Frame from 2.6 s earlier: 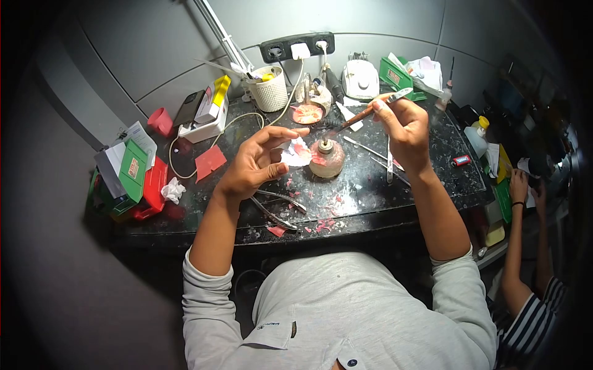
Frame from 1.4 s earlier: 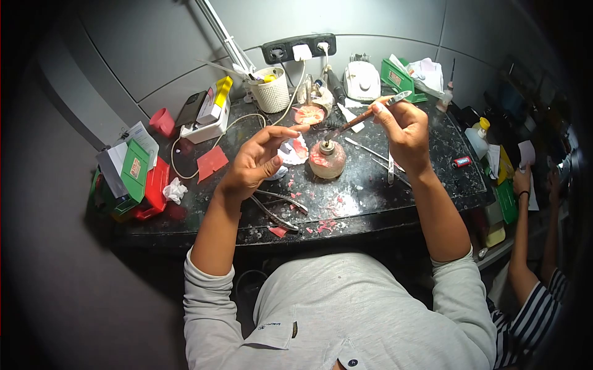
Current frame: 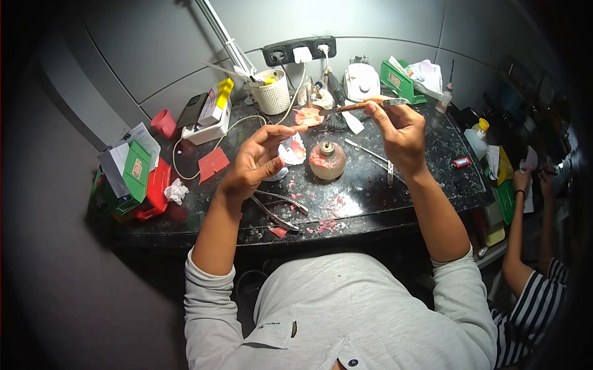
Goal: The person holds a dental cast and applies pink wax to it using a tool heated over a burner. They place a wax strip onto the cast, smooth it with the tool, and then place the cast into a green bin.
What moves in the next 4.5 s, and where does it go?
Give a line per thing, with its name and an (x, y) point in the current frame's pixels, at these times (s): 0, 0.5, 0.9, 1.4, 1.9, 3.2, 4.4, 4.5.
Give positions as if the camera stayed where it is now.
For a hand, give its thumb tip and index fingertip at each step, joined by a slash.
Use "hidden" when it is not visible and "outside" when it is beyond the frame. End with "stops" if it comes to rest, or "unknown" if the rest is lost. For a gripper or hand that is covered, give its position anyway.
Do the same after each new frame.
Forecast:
white plaster dental cast: (292, 150) (290, 151) (287, 149) (271, 142) (270, 141) (182, 139) (208, 144) (207, 143)
wooden-handled wax knife: (358, 105) (357, 106) (356, 107) (352, 109) (349, 109) (352, 149) stops
pink wax strip: hidden hidden hidden (241, 216) (241, 216) (222, 214) (347, 137) (343, 135)
left hand: (288, 159)/(294, 129) (282, 152)/(291, 130) (277, 140)/(290, 133) (250, 122)/(267, 127) (250, 122)/(264, 126) (174, 145)/(176, 132) (201, 146)/(211, 130) (202, 146)/(212, 130)
right hand: (370, 105)/(367, 100) (370, 104)/(368, 98) (369, 105)/(367, 98) (363, 107)/(361, 101) (362, 110)/(360, 100) (231, 218)/(240, 213) (362, 133)/(361, 127) (359, 133)/(358, 127)

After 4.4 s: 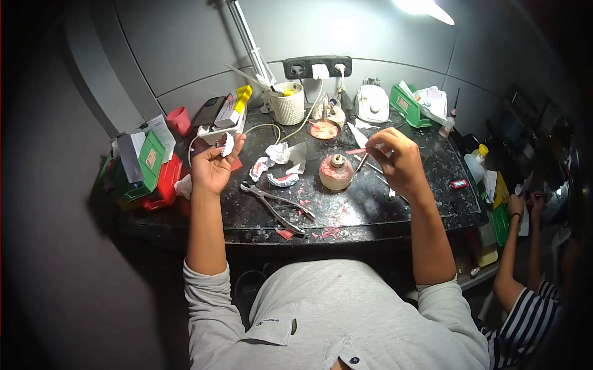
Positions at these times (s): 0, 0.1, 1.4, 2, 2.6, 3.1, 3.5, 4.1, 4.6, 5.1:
white plaster dental cast: (225, 144) (225, 144) (220, 136) (221, 137) (221, 137) (222, 138) (222, 139) (226, 141) (278, 167) (302, 186)
pink wax strip: (358, 151) (354, 149) (347, 153) (343, 153) (342, 155) (344, 152) (344, 154) (343, 153) (332, 193) (328, 182)
left hand: (219, 146)/(229, 131) (219, 145)/(230, 131) (215, 136)/(224, 128) (217, 138)/(225, 127) (218, 139)/(224, 127) (218, 138)/(224, 126) (220, 140)/(223, 127) (225, 140)/(226, 126) (263, 181)/(286, 146) (288, 177)/(308, 175)
right hand: (371, 149)/(371, 143) (368, 149)/(368, 143) (363, 151)/(360, 155) (359, 151)/(356, 156) (358, 152)/(354, 155) (362, 156)/(359, 150) (364, 157)/(362, 153) (355, 157)/(355, 152) (347, 190)/(347, 186) (345, 182)/(344, 180)

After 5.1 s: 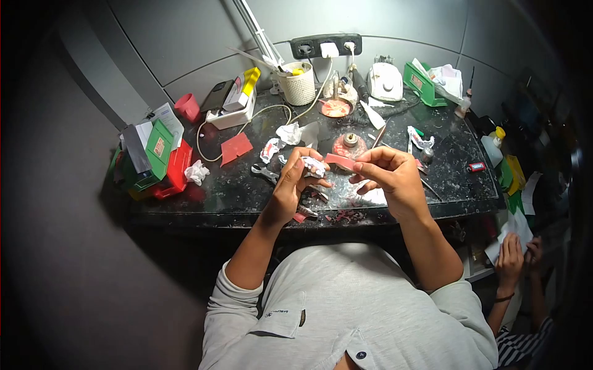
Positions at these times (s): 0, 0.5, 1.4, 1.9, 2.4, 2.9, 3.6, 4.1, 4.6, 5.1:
white plaster dental cast: (313, 167) (308, 166) (309, 168) (301, 163) (297, 162) (296, 161) (305, 166) stops
pink wax strip: (340, 162) (321, 163) (316, 170) (306, 163) (302, 160) (299, 159) (309, 166) stops
left hand: (299, 157)/(320, 155) (288, 152)/(314, 152) (305, 159)/(315, 158) (300, 157)/(311, 155) (296, 155)/(307, 155) (287, 152)/(300, 149) (297, 153)/(309, 154) (298, 155)/(310, 155) (303, 159)/(310, 157) (303, 160)/(309, 158)
right hand: (358, 162)/(357, 160) (338, 164)/(336, 164) (323, 183)/(325, 161) (315, 188)/(310, 162) (312, 187)/(306, 161) (312, 188)/(304, 158) (326, 172)/(324, 161) (318, 180)/(311, 169) stops

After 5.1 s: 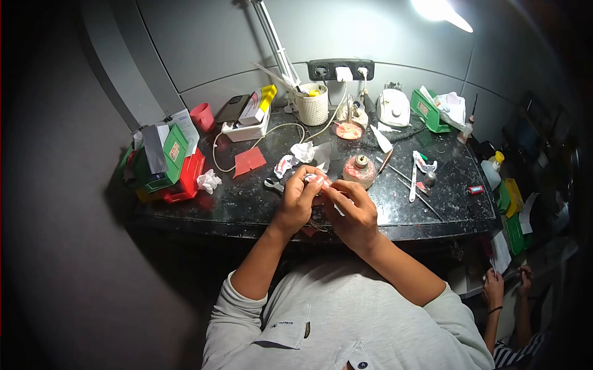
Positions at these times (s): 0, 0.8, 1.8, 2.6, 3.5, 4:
white plaster dental cast: (317, 182) (317, 184) (320, 188) (316, 188) (316, 190) (322, 194)
flat silver scalpel: (413, 180) (413, 180) (413, 180) (413, 177) (444, 179) (400, 202)
left hand: (318, 177)/(323, 176) (318, 175)/(321, 177) (317, 176)/(329, 181) (305, 172)/(322, 177) (305, 175)/(325, 180) (313, 182)/(330, 184)
right hand: (329, 198)/(328, 185) (327, 200)/(325, 186) (329, 198)/(329, 183) (413, 172)/(423, 162) (440, 170)/(430, 146) (372, 185)/(368, 183)

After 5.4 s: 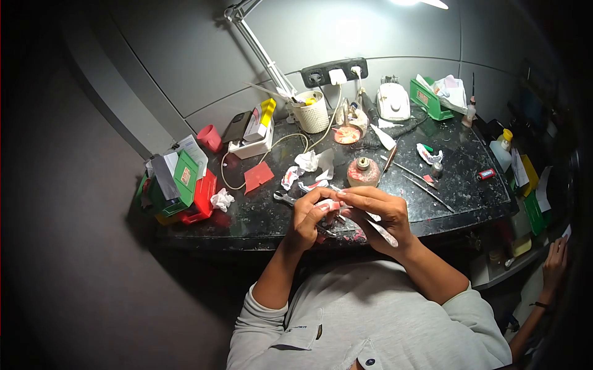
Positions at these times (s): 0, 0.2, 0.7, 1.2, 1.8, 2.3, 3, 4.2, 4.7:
white plaster dental cast: (327, 206) (327, 207) (321, 209) (320, 211) (320, 210) (315, 201) (311, 192) (322, 203) (320, 201)
pink wax strip: (331, 206) (330, 207) (324, 212) (322, 215) (322, 212) (317, 203) (314, 190) (322, 197) (318, 198)
flat silver scalpel: (375, 228) (378, 221) (371, 229) (373, 232) (371, 234) (361, 228) (346, 211) (365, 217) (356, 224)
left hand: (324, 203)/(338, 198) (325, 204)/(338, 198) (325, 210)/(331, 194) (322, 214)/(329, 195) (320, 211)/(327, 196) (312, 201)/(324, 190) (305, 188)/(315, 180) (311, 194)/(324, 183) (309, 194)/(326, 183)
right hand: (347, 208)/(342, 191) (346, 211)/(341, 196) (341, 220)/(339, 209) (342, 223)/(337, 212) (340, 223)/(336, 214) (332, 213)/(330, 206) (320, 195)/(320, 191) (336, 200)/(330, 184) (337, 206)/(321, 188)

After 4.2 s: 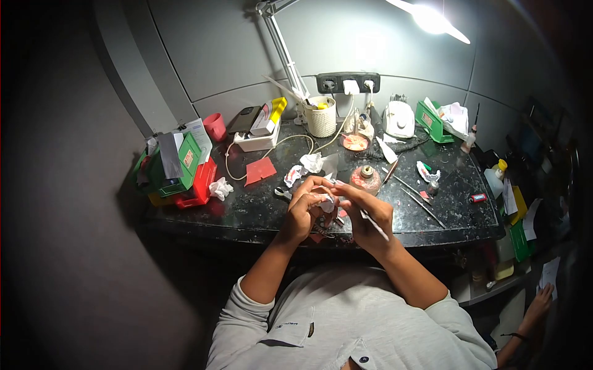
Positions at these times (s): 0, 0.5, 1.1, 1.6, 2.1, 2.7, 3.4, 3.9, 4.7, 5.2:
white plaster dental cast: (326, 203) (324, 201) (323, 203) (322, 205) (322, 207) (319, 204) (329, 192) (322, 192) (332, 204) (337, 211)
pink wax strip: (326, 197) (322, 197) (321, 198) (321, 198) (322, 199) (319, 200) (330, 188) (326, 187) (334, 207) (340, 214)
flat silver scalpel: (369, 219) (359, 225) (361, 235) (349, 230) (348, 233) (350, 230) (358, 221) (358, 223) (380, 221) (384, 220)
left hand: (317, 192)/(330, 184) (315, 193)/(331, 184) (315, 193)/(328, 184) (321, 200)/(327, 196) (318, 195)/(323, 184) (310, 186)/(321, 186) (317, 180)/(332, 182) (312, 176)/(327, 179) (340, 208)/(340, 203) (340, 217)/(344, 201)
right hand: (343, 201)/(339, 184) (340, 207)/(330, 188) (337, 208)/(333, 194) (336, 216)/(331, 195) (336, 217)/(330, 199) (338, 214)/(337, 194) (339, 199)/(347, 184) (337, 201)/(346, 185) (352, 210)/(345, 196) (355, 218)/(348, 209)

